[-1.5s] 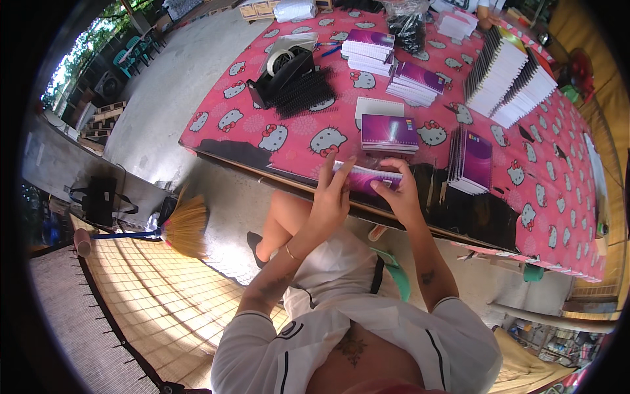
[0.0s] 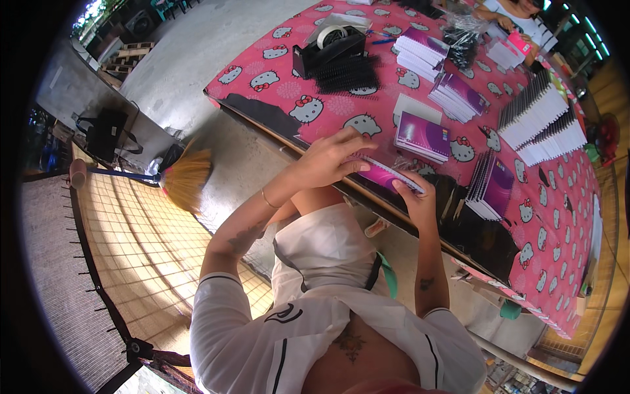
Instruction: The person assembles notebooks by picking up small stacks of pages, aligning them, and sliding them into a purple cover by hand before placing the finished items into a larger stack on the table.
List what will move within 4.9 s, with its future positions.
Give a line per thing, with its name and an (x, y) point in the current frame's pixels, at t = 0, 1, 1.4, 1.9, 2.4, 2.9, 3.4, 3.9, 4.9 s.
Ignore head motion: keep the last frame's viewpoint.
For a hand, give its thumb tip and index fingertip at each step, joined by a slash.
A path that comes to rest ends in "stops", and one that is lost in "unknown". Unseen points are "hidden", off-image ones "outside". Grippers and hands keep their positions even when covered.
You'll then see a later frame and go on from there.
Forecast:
purple notebook: (386, 175) (385, 175) (385, 172) (383, 171) (380, 169) (386, 175) (392, 178) (403, 182) (515, 178)
black spiral coil: hidden hidden (358, 150) (342, 145) (347, 144) (334, 150) (344, 155) (413, 180) (496, 168)
left hand: (367, 162)/(366, 151) (376, 186)/(373, 141) (373, 164)/(375, 149) (371, 167)/(373, 155) (376, 208)/(373, 168) (383, 196)/(377, 149) (389, 208)/(392, 159) (395, 178)/(400, 168) (490, 176)/(499, 176)
right hand: (396, 181)/(395, 172) (386, 176)/(385, 165) (383, 174)/(382, 163) (382, 175)/(383, 166) (382, 176)/(382, 165) (384, 182)/(382, 164) (384, 184)/(381, 167) (411, 186)/(409, 173) (489, 213)/(513, 192)

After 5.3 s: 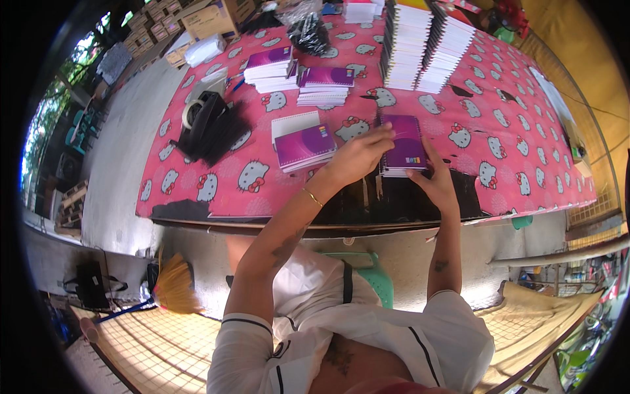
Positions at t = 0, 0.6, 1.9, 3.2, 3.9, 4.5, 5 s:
purple notebook: (304, 145) (302, 148) (313, 190) (314, 192) (308, 191) (307, 191) (306, 197)
left hand: (381, 149)/(390, 143) (308, 161)/(308, 146) (294, 193)/(297, 180) (297, 199)/(298, 185) (245, 150)/(244, 142) (264, 196)/(263, 188) (271, 198)/(267, 184)
right hand: (409, 173)/(426, 139) (332, 188)/(337, 158) (377, 135)/(389, 102) (381, 185)/(368, 149) (317, 192)/(318, 183) (318, 193)/(314, 182) (317, 198)/(311, 189)

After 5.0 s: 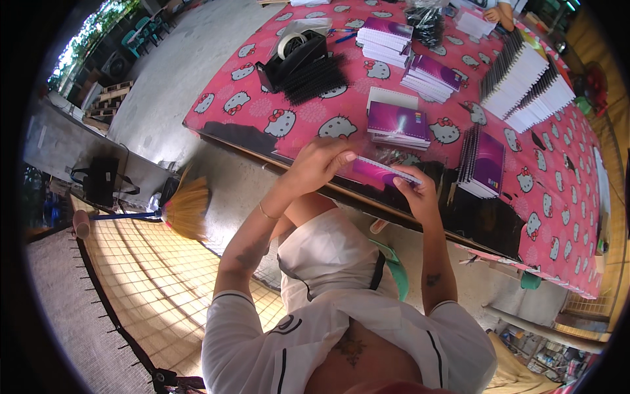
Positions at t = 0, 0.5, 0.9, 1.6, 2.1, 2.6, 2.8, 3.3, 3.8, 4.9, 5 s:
purple notebook: (384, 173) (382, 173) (375, 171) (367, 172) (378, 178) (383, 179) (386, 179) (392, 182) (396, 179) (491, 161) (491, 161)
black spiral coil: (320, 150) (303, 149) (311, 161) (319, 161) (320, 163) (331, 165) (383, 176) (393, 179) (398, 176) (486, 155) (486, 155)
left hand: (355, 160)/(356, 145) (371, 183)/(358, 144) (370, 195)/(355, 152) (367, 212)/(358, 172) (375, 205)/(368, 164) (386, 203)/(382, 157) (385, 197)/(384, 166) (387, 185)/(388, 172) (388, 181)/(395, 167) (391, 149)/(405, 136) (390, 155)/(406, 141)
right hand: (395, 179)/(392, 168) (388, 175)/(386, 163) (384, 174)/(381, 161) (378, 180)/(374, 165) (378, 183)/(374, 167) (378, 185)/(374, 166) (377, 185)/(375, 167) (403, 183)/(399, 176) (406, 176)/(414, 168) (453, 172)/(462, 152) (433, 170)/(446, 148)

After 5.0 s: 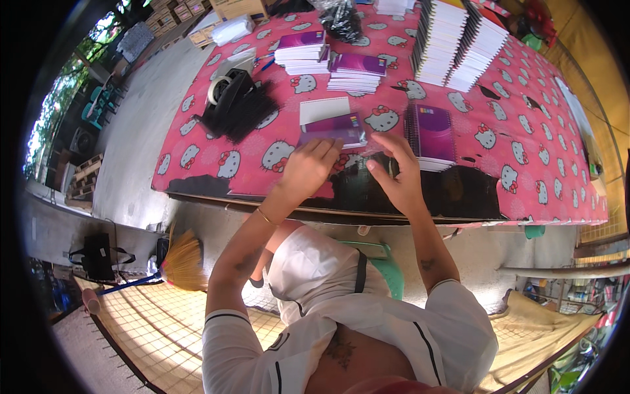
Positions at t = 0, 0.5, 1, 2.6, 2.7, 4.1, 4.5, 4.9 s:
purple notebook: (333, 133) (335, 176) (329, 181) (326, 184) (326, 184) (325, 190) (324, 183) (317, 191)
black spiral coil: hidden hidden hidden (259, 187) (258, 187) (260, 193) (279, 181) (289, 185)
left hand: (330, 162)/(340, 143) (258, 123)/(256, 121) (259, 127)/(257, 119) (286, 184)/(283, 175) (286, 184)/(283, 174) (329, 219)/(305, 188) (339, 219)/(317, 182) (342, 220)/(322, 181)
right hand: (370, 164)/(375, 138) (346, 178)/(352, 161) (339, 185)/(343, 165) (337, 185)/(334, 174) (337, 185)/(334, 175) (335, 189)/(331, 178) (333, 185)/(328, 172) (329, 191)/(324, 177)

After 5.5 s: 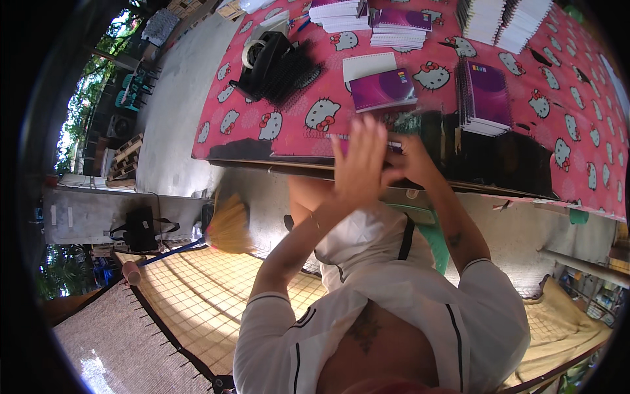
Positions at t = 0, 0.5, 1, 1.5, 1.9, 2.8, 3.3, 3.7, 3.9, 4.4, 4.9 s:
purple notebook: (387, 146) (389, 149) (389, 152) (474, 85) (485, 88) stops
purple notebook: (382, 90) (382, 90) (382, 90) (382, 90) (382, 90) (401, 135) (381, 139) (381, 139) (383, 138) (380, 138) (378, 141)
black spiral coil: (340, 138) (394, 144) (390, 145) (434, 108) (465, 82) (475, 91) hidden hidden hidden hidden hidden
black spiral coil: hidden hidden hidden hidden hidden hidden hidden (297, 88) (296, 95) (312, 141) (309, 138)
left hand: (398, 179)/(377, 134) (382, 145)/(380, 136) (380, 146)/(378, 141) (450, 102)/(457, 88) (463, 99)/(478, 96) (361, 106)/(364, 91) (309, 90)/(306, 84) (314, 86)/(305, 82) (312, 102)/(309, 101) (338, 139)/(338, 130) (349, 142)/(344, 124)
right hand: (380, 153)/(372, 136) (395, 150)/(391, 134) (399, 146)/(401, 139) (516, 133)/(498, 94) (508, 106)/(510, 88) (411, 138)/(417, 113) (393, 140)/(393, 131) stops

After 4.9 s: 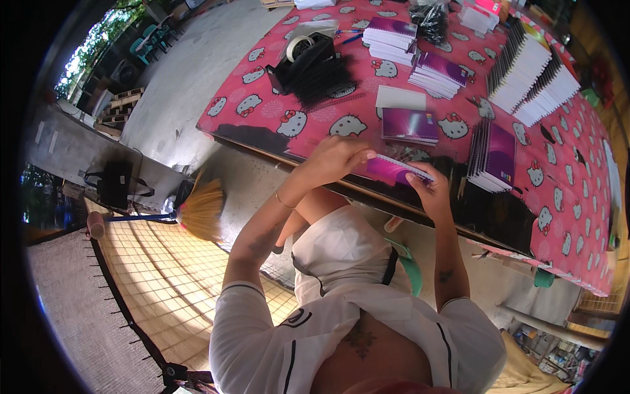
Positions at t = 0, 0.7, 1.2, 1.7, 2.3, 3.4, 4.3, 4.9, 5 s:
purple notebook: (397, 170) (397, 176) (391, 169) (397, 176) (398, 176) (501, 150) stops
purple notebook: (409, 124) (409, 124) (409, 124) (409, 124) (409, 124) (409, 124) (411, 123) (406, 167) (402, 166)
black spiral coil: (337, 148) (334, 159) (346, 159) (352, 155) (397, 172) (518, 155) hidden hidden hidden
left hand: (373, 163)/(373, 145) (383, 201)/(376, 161) (390, 203)/(383, 162) (393, 199)/(387, 158) (399, 183)/(400, 155) (499, 139)/(506, 119) (405, 150)/(416, 136) (352, 104)/(351, 100) (357, 114)/(357, 108)
right hand: (408, 175)/(408, 165) (400, 174)/(400, 162) (394, 176)/(393, 162) (392, 180)/(388, 165) (389, 185)/(388, 168) (509, 163)/(525, 138) (444, 166)/(455, 144) (412, 174)/(413, 163) (410, 175)/(410, 163)

